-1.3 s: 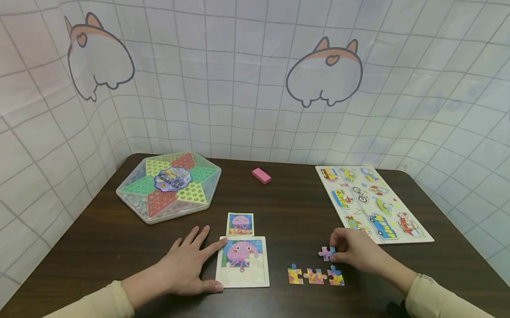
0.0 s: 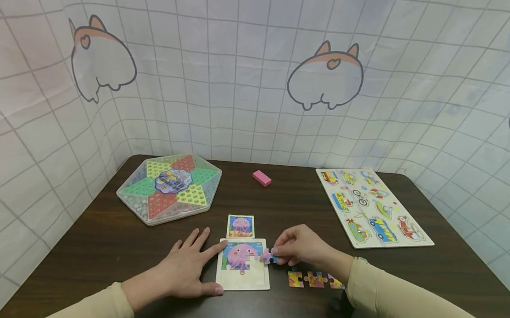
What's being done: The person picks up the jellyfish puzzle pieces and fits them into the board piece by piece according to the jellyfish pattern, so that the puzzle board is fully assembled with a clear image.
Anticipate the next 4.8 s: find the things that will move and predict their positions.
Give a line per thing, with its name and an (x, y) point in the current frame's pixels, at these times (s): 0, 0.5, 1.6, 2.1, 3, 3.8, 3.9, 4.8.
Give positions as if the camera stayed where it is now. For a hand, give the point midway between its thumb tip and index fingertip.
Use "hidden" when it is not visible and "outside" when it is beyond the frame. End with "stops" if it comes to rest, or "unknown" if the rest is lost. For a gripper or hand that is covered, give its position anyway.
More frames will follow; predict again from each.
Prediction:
pink and blue jellyfish puzzle piece: (269, 258) (256, 263) (256, 263) (256, 264) (256, 264) hidden hidden hidden
right hand: (271, 247) (258, 252) (257, 255) (255, 255) (259, 257) (252, 260) (252, 261) (243, 253)

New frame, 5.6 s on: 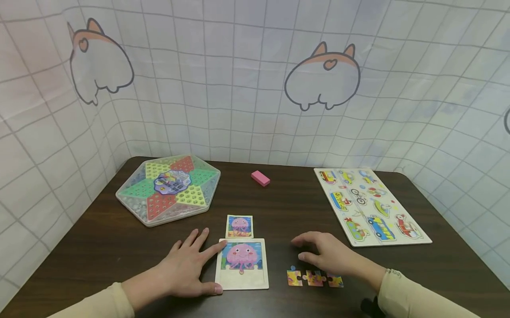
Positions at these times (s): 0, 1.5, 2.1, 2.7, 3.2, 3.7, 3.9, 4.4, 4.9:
yellow corner puzzle piece with blue tab: (294, 278) (285, 272) (273, 266) (243, 273) (228, 276) stops
right hand: (292, 246) (281, 265) (270, 260) (244, 264) (230, 269) (230, 272) (230, 272) (231, 266) (231, 265)

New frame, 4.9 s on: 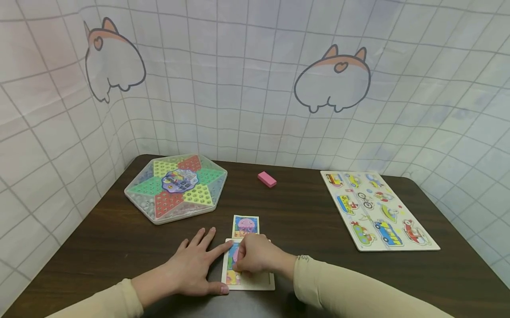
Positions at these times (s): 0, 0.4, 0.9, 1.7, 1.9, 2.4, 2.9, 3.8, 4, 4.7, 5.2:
yellow and pink edge puzzle piece: (321, 280) (321, 280) (321, 280) (321, 280) (321, 280) (321, 280) (321, 280) (320, 280) (318, 278) (301, 272) (279, 264)
right hand: (238, 265) (237, 264) (238, 265) (238, 270) (240, 269) (271, 253) (314, 254) (316, 276) (313, 273) (299, 264) (280, 257)

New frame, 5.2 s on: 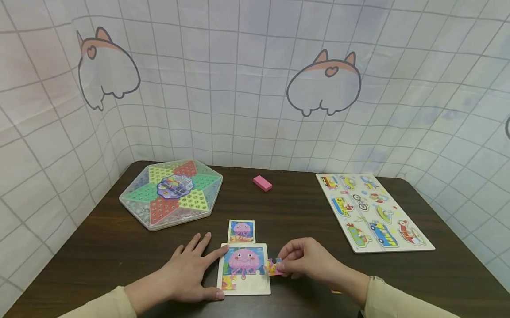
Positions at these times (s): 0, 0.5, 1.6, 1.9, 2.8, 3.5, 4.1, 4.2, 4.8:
yellow and pink edge puzzle piece: (273, 267) (250, 276) (243, 282) stops
right hand: (275, 260) (255, 267) (247, 275) (248, 275) (246, 270) (247, 263) (244, 267) (246, 262) (293, 248)

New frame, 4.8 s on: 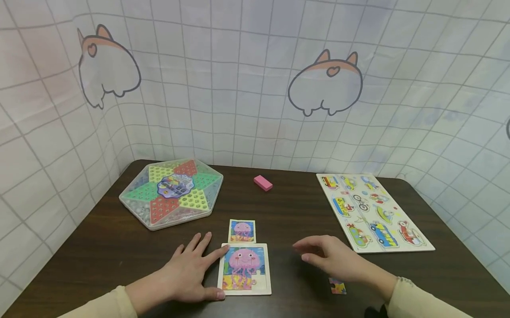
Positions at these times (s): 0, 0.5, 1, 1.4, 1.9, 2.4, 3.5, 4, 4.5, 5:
blue, pink and yellow corner puzzle piece: (338, 286) (338, 286) (337, 285) (335, 283) (333, 280) (331, 279) (302, 259) (269, 271) (259, 282) (259, 282)
right hand: (294, 248) (334, 257) (333, 273) (331, 279) (328, 277) (327, 276) (300, 254) (270, 262) (261, 271) (260, 274)

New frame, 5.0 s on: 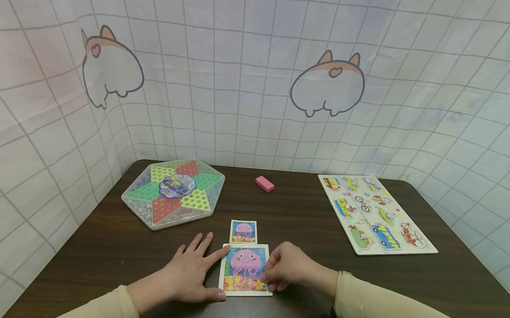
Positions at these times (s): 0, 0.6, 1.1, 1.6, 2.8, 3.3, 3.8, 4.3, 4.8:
right hand: (261, 274) (262, 274) (261, 273) (261, 273) (265, 284) (263, 290) (263, 292) (259, 289) (254, 285)

